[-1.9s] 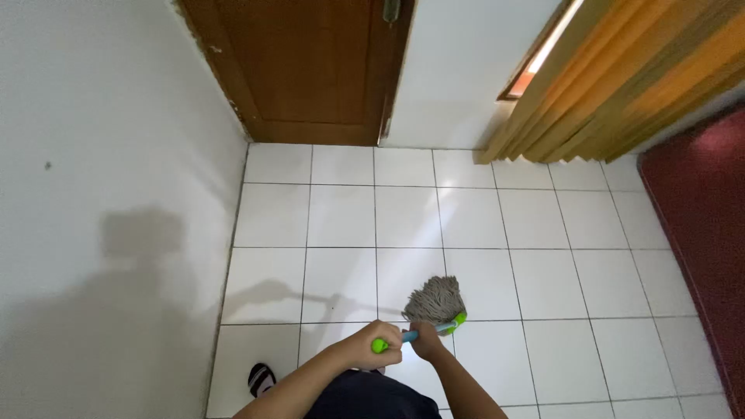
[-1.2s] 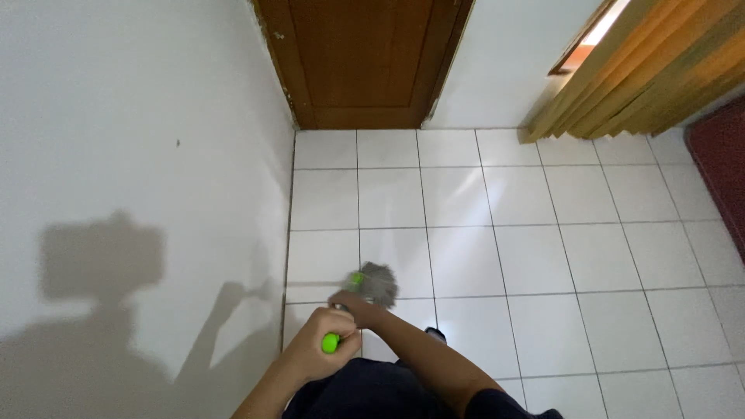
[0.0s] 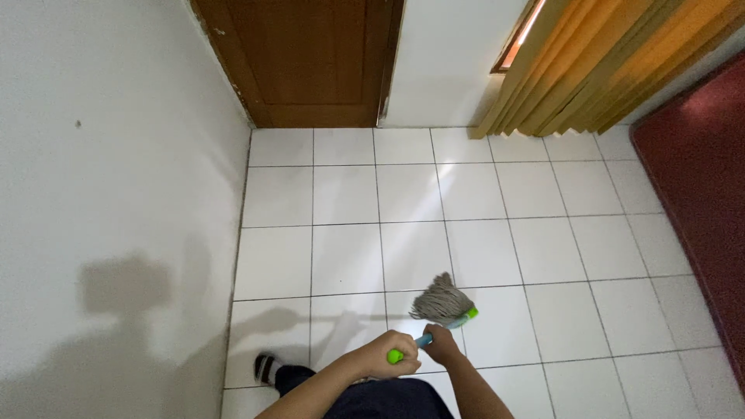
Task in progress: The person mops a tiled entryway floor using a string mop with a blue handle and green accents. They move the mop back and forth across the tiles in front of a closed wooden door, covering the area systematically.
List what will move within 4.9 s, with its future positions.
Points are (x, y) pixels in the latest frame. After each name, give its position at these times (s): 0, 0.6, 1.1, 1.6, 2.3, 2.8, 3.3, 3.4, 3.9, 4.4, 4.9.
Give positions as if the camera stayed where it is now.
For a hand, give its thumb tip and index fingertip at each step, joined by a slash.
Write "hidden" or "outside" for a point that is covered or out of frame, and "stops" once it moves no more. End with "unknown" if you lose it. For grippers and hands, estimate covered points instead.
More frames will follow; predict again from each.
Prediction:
string mop with blue handle and green accents: (445, 314) (427, 328) (259, 338) (233, 356) (437, 344) (444, 358) (309, 373) (275, 382) outside (421, 401) (464, 404)
left hand: (416, 369)/(396, 368) (367, 381)/(348, 390) (263, 407)/outside outside outside outside outside outside outside outside outside
right hand: (420, 343)/(423, 341) (381, 363)/(381, 358) (242, 374)/(253, 366) (261, 395)/(279, 388) (426, 375)/(429, 374) (395, 378)/(407, 381) (287, 394)/(287, 386) (262, 401)/(273, 396) outside (402, 412)/(405, 408) (421, 417)/(427, 415)

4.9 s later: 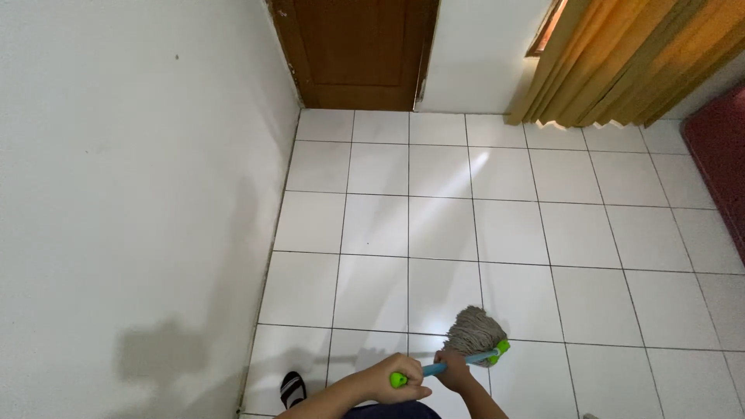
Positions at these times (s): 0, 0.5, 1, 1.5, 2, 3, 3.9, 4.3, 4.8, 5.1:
string mop with blue handle and green accents: (471, 347) (367, 343) (254, 345) (367, 342) (480, 348) (255, 300) (447, 300) (470, 305) (353, 264) (279, 246)
left hand: (426, 395)/(398, 390) (303, 386)/(272, 396) outside outside (434, 404)/(405, 395) (294, 370)/(261, 374) (425, 322)/(405, 319) (416, 309)/(400, 317) (320, 279)/(292, 293) (295, 297)/(270, 293)
right hand: (430, 368)/(436, 367) (335, 364)/(333, 359) (261, 382)/(276, 376) (380, 379)/(387, 382) (441, 361)/(449, 368) (261, 339)/(272, 333) (427, 319)/(424, 317) (425, 320)/(426, 325) (322, 302)/(323, 294) (262, 288)/(274, 289)

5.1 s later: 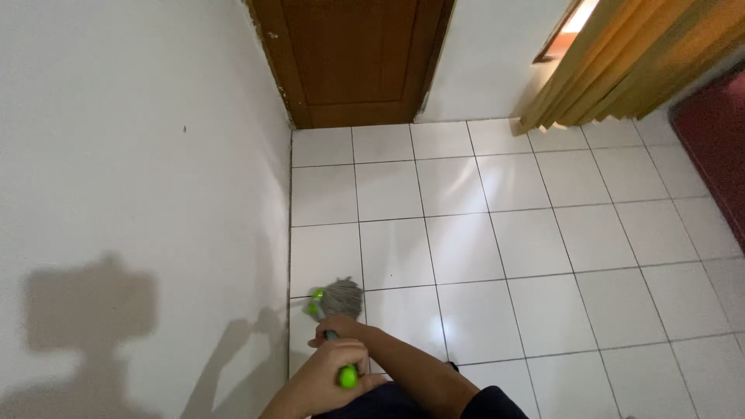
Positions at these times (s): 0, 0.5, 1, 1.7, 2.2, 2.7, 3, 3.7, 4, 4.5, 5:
string mop with blue handle and green accents: (332, 306) (377, 296) (522, 289) (407, 274) (316, 275) (468, 253) (518, 256) (420, 235) (335, 233) (364, 217) (481, 197)
left hand: (385, 382)/(357, 383) (428, 355)/(397, 349) (498, 304)/(474, 302) (390, 298)/(363, 306) (384, 317)/(360, 330) (469, 276)/(452, 277) (493, 272)/(481, 273) (388, 246)/(366, 246) (367, 258)/(342, 258) (424, 250)/(400, 245) (483, 211)/(468, 206)
right hand: (310, 349)/(322, 346) (377, 328)/(382, 327) (479, 302)/(481, 305) (370, 315)/(364, 306) (326, 314)/(330, 311) (445, 278)/(446, 283) (482, 281)/(488, 283) (374, 271)/(378, 270) (322, 273)/(320, 276) (371, 257)/(367, 259) (465, 233)/(469, 236)

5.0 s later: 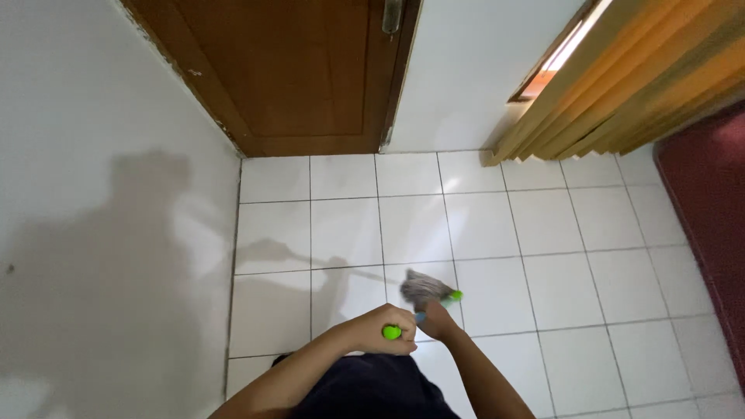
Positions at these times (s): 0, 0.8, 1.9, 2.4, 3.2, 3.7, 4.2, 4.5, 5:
string mop with blue handle and green accents: (426, 297) (369, 297) (353, 252) (473, 260) (304, 236) (238, 229) (405, 220) (452, 220) (410, 204)
left hand: (410, 351)/(391, 344) (305, 340)/(270, 349) (372, 294)/(343, 290) (432, 279)/(409, 282) (276, 267)/(245, 276) (280, 296)/(244, 295) (389, 248)/(372, 246) (413, 244)/(399, 244) (354, 229)/(337, 231)
right hand: (413, 319)/(418, 321) (318, 332)/(324, 326) (344, 280)/(341, 275) (433, 288)/(441, 282) (281, 283)/(278, 273) (254, 284)/(271, 281) (385, 254)/(393, 256) (419, 254)/(431, 256) (360, 244)/(367, 245)

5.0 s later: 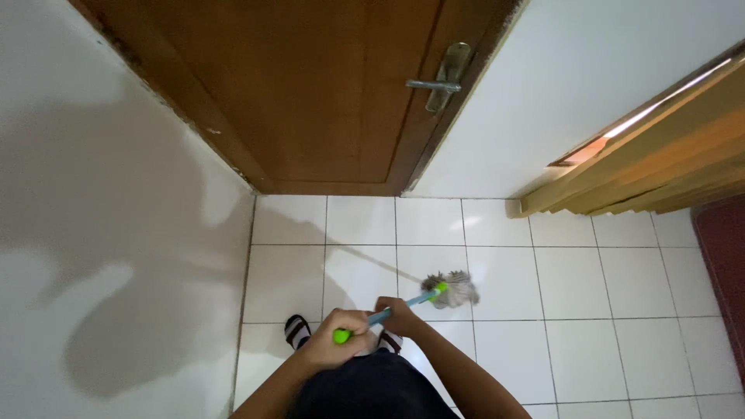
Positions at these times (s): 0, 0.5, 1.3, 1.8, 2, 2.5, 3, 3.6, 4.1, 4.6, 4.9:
string mop with blue handle and green accents: (432, 294) (255, 277) (410, 270) (470, 242) (410, 231) (260, 234) (336, 246) (464, 268) (355, 270) (227, 270) (285, 278)
left hand: (370, 342)/(352, 346) (280, 359)/(247, 362) (406, 323)/(383, 319) (422, 286)/(405, 291) (377, 290)/(359, 297) (305, 335)/(291, 336) (358, 347)/(338, 342) (399, 275)/(397, 314) (264, 299)/(274, 334) (227, 360)/(227, 388) (287, 357)/(268, 380)
right hand: (372, 316)/(379, 317) (242, 321)/(261, 316) (397, 300)/(403, 301) (418, 268)/(426, 278) (365, 273)/(378, 280) (253, 293)/(269, 287) (335, 301)/(344, 298) (420, 290)/(429, 297) (311, 300)/(317, 303) (242, 329)/(252, 320) (297, 328)/(306, 320)

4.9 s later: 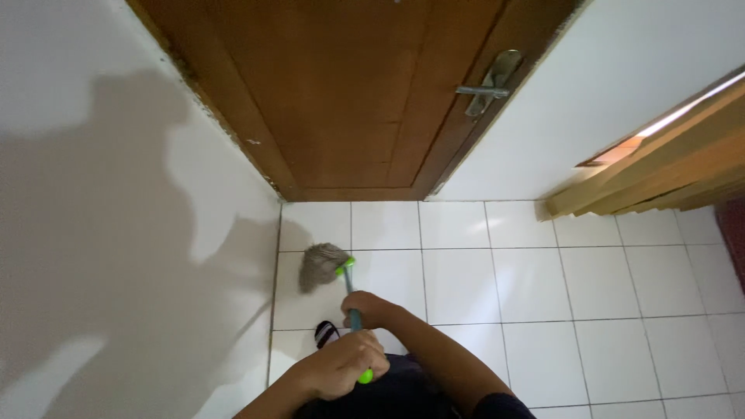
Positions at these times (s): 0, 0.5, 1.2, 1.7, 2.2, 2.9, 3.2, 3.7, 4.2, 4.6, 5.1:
string mop with blue handle and green accents: (342, 276) (484, 287) (464, 293) (296, 314) (331, 325) (496, 342) (504, 352) (427, 372) (287, 386) (329, 404) (492, 401)
left hand: (378, 352)/(357, 377) (454, 308)/(455, 353) (425, 341)/(419, 383) (354, 398)/outside (373, 402)/outside (506, 395)/outside (473, 386)/outside outside outside outside outside
right hand: (347, 327)/(355, 319) (457, 317)/(458, 315) (413, 320)/(424, 322) (302, 356)/(313, 353) (345, 358)/(337, 346) (472, 366)/(474, 368) (460, 366)/(467, 366) (367, 391)/(385, 393) outside/(298, 413) outside outside/(461, 407)

